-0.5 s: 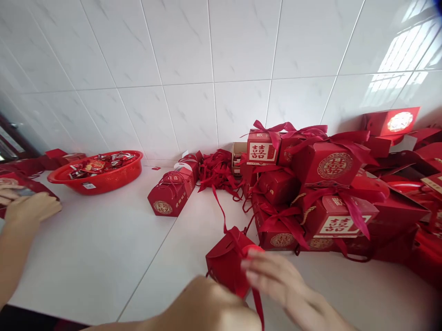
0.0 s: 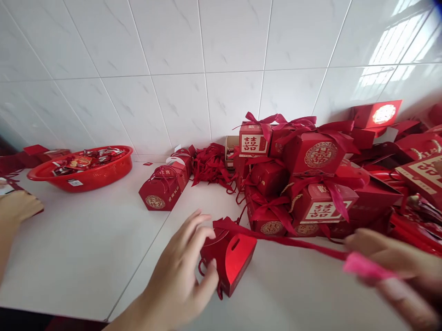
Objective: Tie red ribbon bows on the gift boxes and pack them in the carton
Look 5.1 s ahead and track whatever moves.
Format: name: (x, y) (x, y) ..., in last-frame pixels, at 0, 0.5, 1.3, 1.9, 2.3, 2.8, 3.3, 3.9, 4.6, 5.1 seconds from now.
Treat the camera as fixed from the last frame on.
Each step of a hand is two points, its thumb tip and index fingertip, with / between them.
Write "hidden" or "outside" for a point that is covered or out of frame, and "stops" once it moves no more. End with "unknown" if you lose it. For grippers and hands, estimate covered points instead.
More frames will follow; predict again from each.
red gift box with cord handles: (229, 259) (237, 259) (240, 264) (238, 269) (231, 269) (233, 262) (237, 268) (239, 269) (240, 264) (240, 264)
red satin ribbon: (287, 264) (361, 296) (303, 308) (311, 321) (291, 284) (281, 237) (253, 274) (252, 273) (237, 245) (239, 247)
left hand: (211, 262)/(219, 246) (226, 266)/(236, 238) (233, 257)/(241, 246) (228, 247)/(235, 254) (225, 217)/(229, 226) (213, 268)/(210, 258) (211, 262)/(202, 256) (206, 245)/(209, 251) (186, 245)/(185, 242) (210, 239)/(194, 256)

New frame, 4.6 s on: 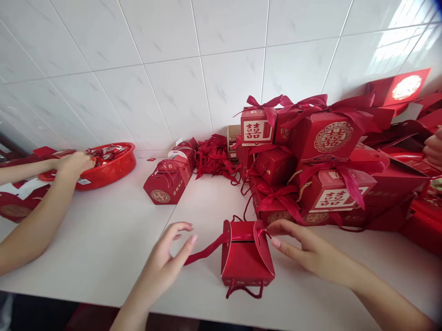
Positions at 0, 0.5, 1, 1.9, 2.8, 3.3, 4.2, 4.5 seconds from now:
red satin ribbon: (242, 235) (244, 238) (249, 241) (250, 242) (245, 235) (245, 238) (244, 226) (246, 225)
left hand: (190, 238)/(190, 235) (214, 231)/(198, 248) (200, 244)/(198, 256) (211, 272)/(224, 259) (157, 229)/(166, 222) (155, 209)/(160, 206) (216, 164)/(216, 182) (217, 167)/(219, 177)
right hand: (272, 240)/(269, 237) (278, 232)/(285, 254) (279, 233)/(296, 257) (279, 273)/(270, 285) (329, 222)/(321, 216) unknown

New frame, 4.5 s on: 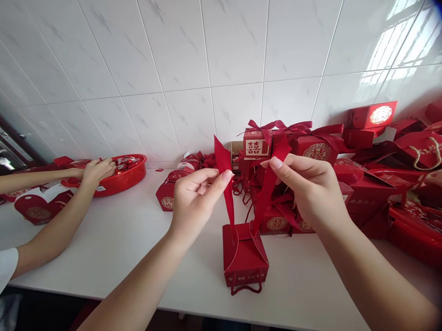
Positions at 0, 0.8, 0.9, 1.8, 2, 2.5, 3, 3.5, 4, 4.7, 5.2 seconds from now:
red satin ribbon: (249, 213) (244, 184) (245, 186) (243, 192) (244, 214) (248, 240) (250, 239) (250, 238) (249, 239) (262, 224) (257, 225)
left hand: (229, 174)/(229, 181) (247, 182)/(231, 178) (249, 186)/(235, 178) (228, 203)/(224, 174) (198, 212)/(196, 191) (193, 250)/(196, 249) (235, 242)/(229, 236) (238, 243)/(221, 251) (238, 245)/(215, 251) (263, 234)/(262, 227) (251, 221)/(248, 228)
right hand: (271, 161)/(273, 182) (244, 185)/(245, 193) (246, 192)/(245, 206) (271, 203)/(256, 191) (296, 211)/(288, 202) (321, 244)/(318, 238) (266, 241)/(268, 241) (268, 221)/(274, 247) (267, 233)/(283, 243) (278, 224)/(269, 224) (268, 228)/(261, 226)

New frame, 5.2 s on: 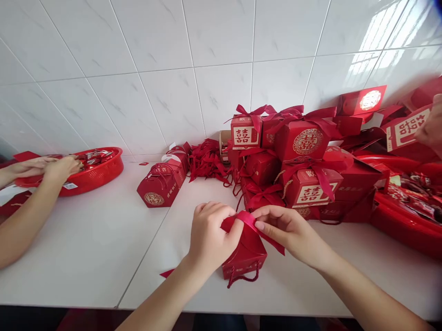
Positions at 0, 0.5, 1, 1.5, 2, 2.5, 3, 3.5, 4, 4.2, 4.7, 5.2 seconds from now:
red gift box with cord handles: (245, 252) (245, 252) (245, 252) (245, 252) (245, 252) (245, 252) (235, 252) (231, 253) (225, 262) (224, 263) (222, 265) (224, 263)
red satin ribbon: (245, 220) (238, 222) (232, 225) (233, 221) (236, 221) (233, 221) (234, 225) (236, 224) (232, 243) (230, 246) (227, 247) (215, 252)
left hand: (238, 216)/(236, 223) (232, 227)/(228, 226) (220, 233)/(211, 256) (239, 194)/(250, 197) (230, 229)/(233, 231) (224, 236)/(231, 237) (226, 232)/(231, 232) (230, 233)/(232, 229) (224, 241)/(233, 240) (222, 241)/(233, 241) (220, 240)/(224, 241) (216, 239)/(216, 241)
right hand: (256, 223)/(249, 220) (244, 221)/(241, 229) (241, 226)/(236, 232) (234, 234)/(238, 245) (240, 228)/(244, 226) (243, 232)/(237, 227) (239, 231)/(236, 235) (236, 231)/(232, 241) (255, 250)/(234, 248) (254, 265)/(239, 249) (245, 245)/(220, 240) (255, 254)/(215, 247)

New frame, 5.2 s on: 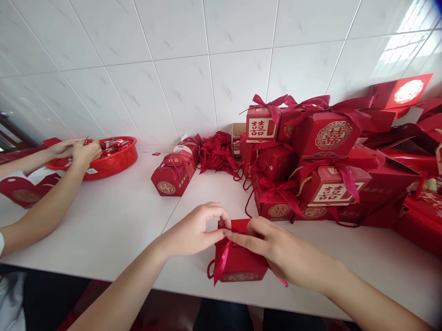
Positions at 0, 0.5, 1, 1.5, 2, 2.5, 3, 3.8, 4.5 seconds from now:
red satin ribbon: (227, 243) (235, 252) (233, 251) (234, 247) (246, 245) (246, 241) stops
left hand: (228, 230)/(228, 232) (232, 244)/(222, 245) (237, 240)/(224, 245) (240, 236)/(229, 242) (245, 241)/(241, 242) (244, 247)/(240, 239) (245, 235)/(242, 242) (247, 247)/(242, 239) (247, 237)/(244, 240)
right hand: (267, 249)/(227, 238) (261, 257)/(227, 266) (261, 257)/(229, 267) (261, 256)/(229, 266) (264, 233)/(263, 241) (259, 232)/(259, 229) (258, 233)/(265, 239) (264, 231)/(273, 238) (266, 231)/(276, 240)

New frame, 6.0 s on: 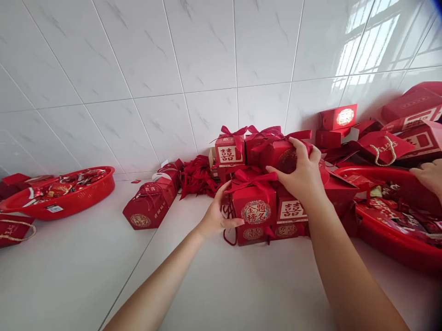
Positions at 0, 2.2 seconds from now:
red gift box with cord handles: (253, 208) (231, 215)
red gift box with cord handles: (145, 210) (166, 242)
red gift box with bow and gold medallion: (290, 158) (259, 165)
left hand: (246, 224)/(233, 182) (167, 245)/(167, 220)
right hand: (269, 168)/(290, 140) (236, 216)/(226, 191)

